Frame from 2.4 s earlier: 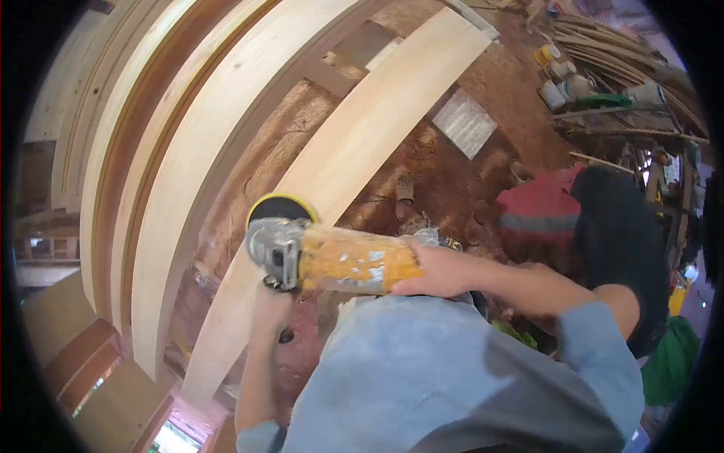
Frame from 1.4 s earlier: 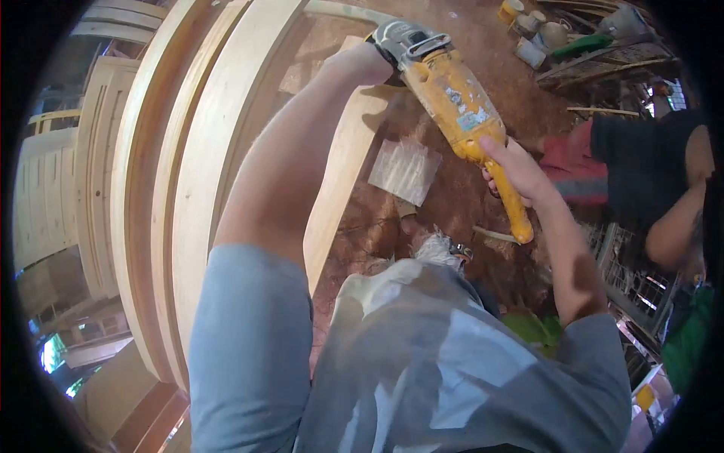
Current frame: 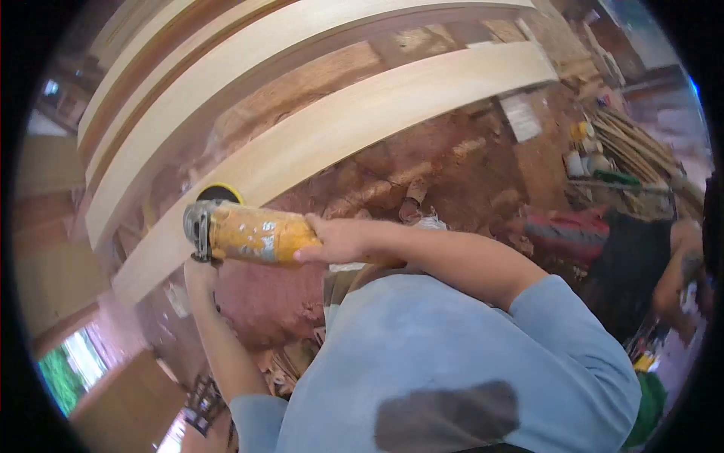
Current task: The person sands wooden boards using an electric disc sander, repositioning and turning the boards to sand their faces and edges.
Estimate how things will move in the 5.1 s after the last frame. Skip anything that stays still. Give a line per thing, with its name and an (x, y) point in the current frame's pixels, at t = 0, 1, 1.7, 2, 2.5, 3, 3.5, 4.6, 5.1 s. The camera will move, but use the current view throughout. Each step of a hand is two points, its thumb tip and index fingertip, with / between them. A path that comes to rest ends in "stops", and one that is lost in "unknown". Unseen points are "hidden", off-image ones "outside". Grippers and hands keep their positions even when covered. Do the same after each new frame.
yellow electric disc sander: (251, 233) (496, 136) (466, 87) (303, 140) (150, 266) (132, 261) (247, 172) (278, 180) (283, 188)
left hand: (219, 250)/(217, 251) (426, 58)/(398, 56) (364, 59)/(353, 53) (240, 187)/(235, 183) (144, 292)/(144, 290) (128, 281)/(129, 280) (200, 189)/(202, 190) (236, 143)/(240, 137) (240, 149)/(245, 144)
right hand: (297, 251)/(308, 215) (507, 209)/(497, 202) (511, 155)/(490, 178) (385, 199)/(376, 174) (171, 285)/(176, 247) (146, 280)/(168, 273) (317, 223)/(324, 214) (274, 285)/(297, 276) (278, 290)/(303, 281)

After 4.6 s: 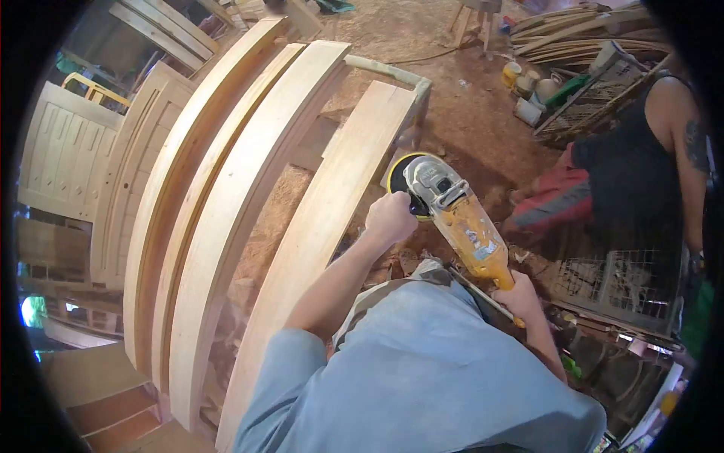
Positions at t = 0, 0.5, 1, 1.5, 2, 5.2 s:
yellow electric disc sander: (458, 221) (462, 225) (459, 263) (460, 268) (459, 268) hidden
left hand: (407, 214)/(402, 210) (415, 216)/(410, 212) (414, 271)/(405, 268) (415, 270)/(407, 268) (418, 276)/(412, 270) (383, 196)/(378, 213)
right hand: (495, 292)/(498, 279) (495, 296)/(501, 281) (497, 332)/(502, 318) (484, 346)/(493, 330) (487, 346)/(491, 330) unknown

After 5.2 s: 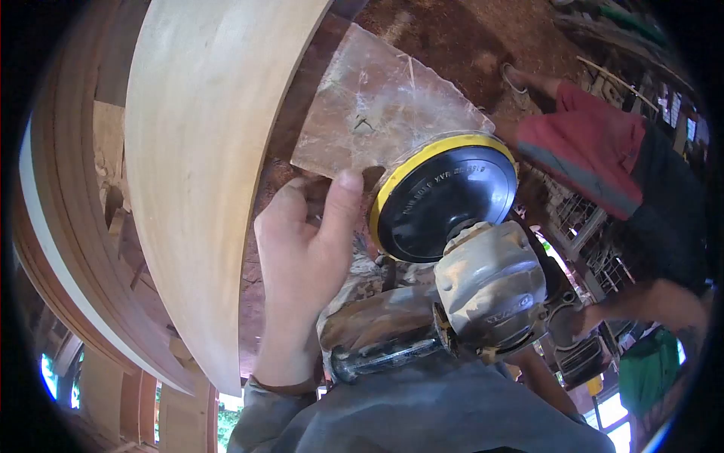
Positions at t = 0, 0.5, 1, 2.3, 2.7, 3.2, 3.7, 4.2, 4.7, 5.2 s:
yellow electric disc sander: hidden hidden (476, 270) (476, 325) (477, 310) (465, 352) (443, 406) (450, 391) (454, 448) outside
long pale wooden board: (198, 159) (198, 159) (198, 159) (142, 252) (126, 243) (124, 246) (82, 297) (43, 268) (70, 279) (107, 347)
left hand: (352, 170)/(337, 199) (359, 109)/(338, 107) (364, 125)/(332, 136) (164, 390)/(159, 388) (144, 369)/(138, 371) (158, 385)/(162, 392) (137, 416)/(144, 417) (92, 387)/(103, 392) (115, 380)/(101, 365) (167, 407)/(151, 403)

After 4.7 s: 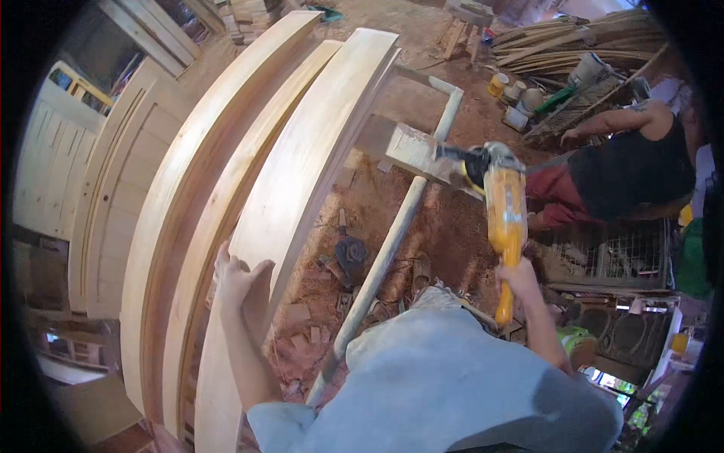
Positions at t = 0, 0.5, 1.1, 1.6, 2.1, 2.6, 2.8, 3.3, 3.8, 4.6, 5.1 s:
yellow electric disc sander: (505, 202) (492, 178) (493, 179) (488, 180) (491, 180) (490, 179) (489, 180) (490, 183) (491, 181) (494, 183) (498, 185)
long pale wooden board: (277, 204) (257, 263) (257, 237) (274, 212) stops
long tan wooden board with knots: (221, 198) (221, 198) (221, 198) (221, 198) (221, 198) (208, 188) (205, 198) (203, 186) (209, 182) (214, 158) (205, 248)
left hand: (268, 263)/(243, 264) (259, 358)/(236, 353) (235, 374)/(208, 354) (195, 311)/(176, 304) (202, 290)/(178, 277) (193, 296)/(177, 283) (174, 289)/(168, 279) (156, 264)/(154, 261) (166, 248)/(159, 249) (170, 253)/(154, 269) (167, 335)/(149, 342)
right hand: (497, 272)/(499, 264) (483, 241)/(486, 230) (472, 245)/(477, 234) (468, 244)/(473, 236) (468, 242)/(472, 239) (468, 242)/(473, 240) (469, 244)/(474, 242) (469, 242)/(471, 245) (467, 242)/(473, 238) (475, 244)/(480, 241) (500, 252)/(494, 240)

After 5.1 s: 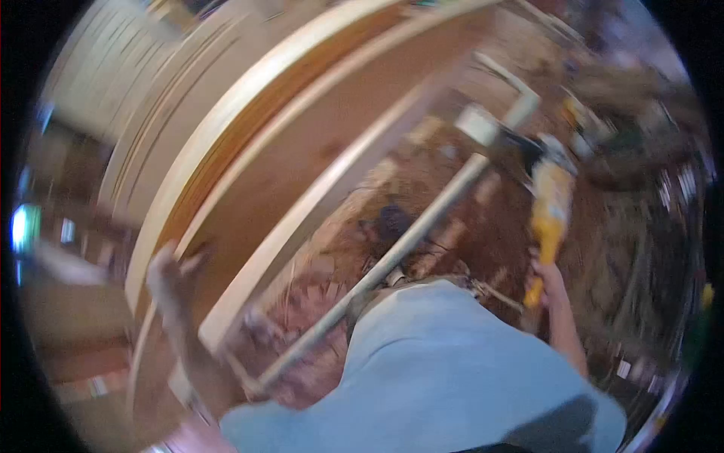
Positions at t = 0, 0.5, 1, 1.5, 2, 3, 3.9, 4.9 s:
yellow electric disc sander: (550, 198) (551, 183) (557, 188) (561, 194) (551, 209) (560, 200) (554, 153) (547, 154)
long tan wooden board with knots: (277, 170) (291, 268) (380, 200) (393, 205) (395, 198) (502, 112) stops
left hand: (203, 247)/(181, 250) (275, 288)/(255, 295) (309, 296)/(302, 285) (337, 307)/(337, 307) (391, 184)/(362, 189) (526, 181)/(515, 176) (521, 134)/(513, 132) (520, 131)/(511, 131)
right hand: (535, 261)/(532, 248) (551, 259)/(548, 260) (561, 261)/(555, 246) (571, 267)/(563, 251) (549, 279)/(546, 266) (570, 279)/(568, 271) (582, 209)/(575, 214) (578, 207)/(566, 212)

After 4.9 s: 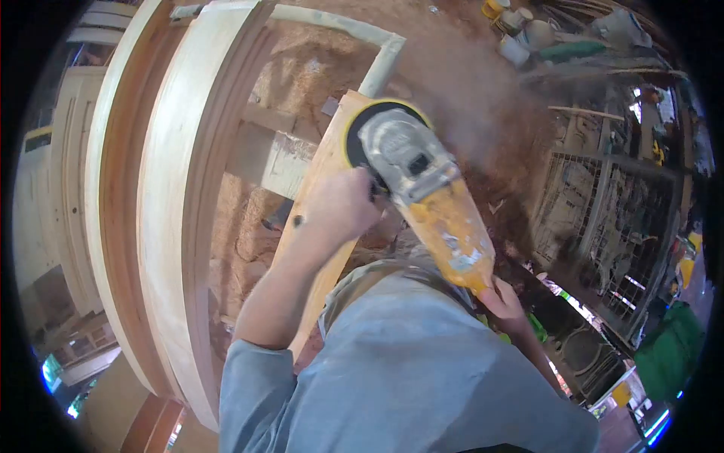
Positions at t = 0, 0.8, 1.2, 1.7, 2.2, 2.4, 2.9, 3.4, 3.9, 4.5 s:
yellow electric disc sander: (432, 206) (450, 210) (350, 241) (435, 208) (391, 236) (391, 206) (394, 169) (448, 202) (391, 233) (439, 192)
left hand: (372, 195)/(359, 192) (390, 204)/(377, 200) (303, 250)/(296, 244) (375, 200)/(365, 194) (349, 249)/(338, 242) (331, 211)/(321, 203) (334, 152)/(321, 152) (388, 193)/(377, 189) (343, 242)/(334, 239) (379, 161)/(366, 149)
right hand: (480, 288)/(470, 274) (496, 291)/(484, 278) (442, 288)/(447, 278) (482, 291)/(473, 275) (475, 295)/(476, 282) (469, 280)/(465, 264) (457, 260)/(451, 246) (495, 284)/(484, 271) (478, 286)/(478, 273) (485, 258)/(474, 264)

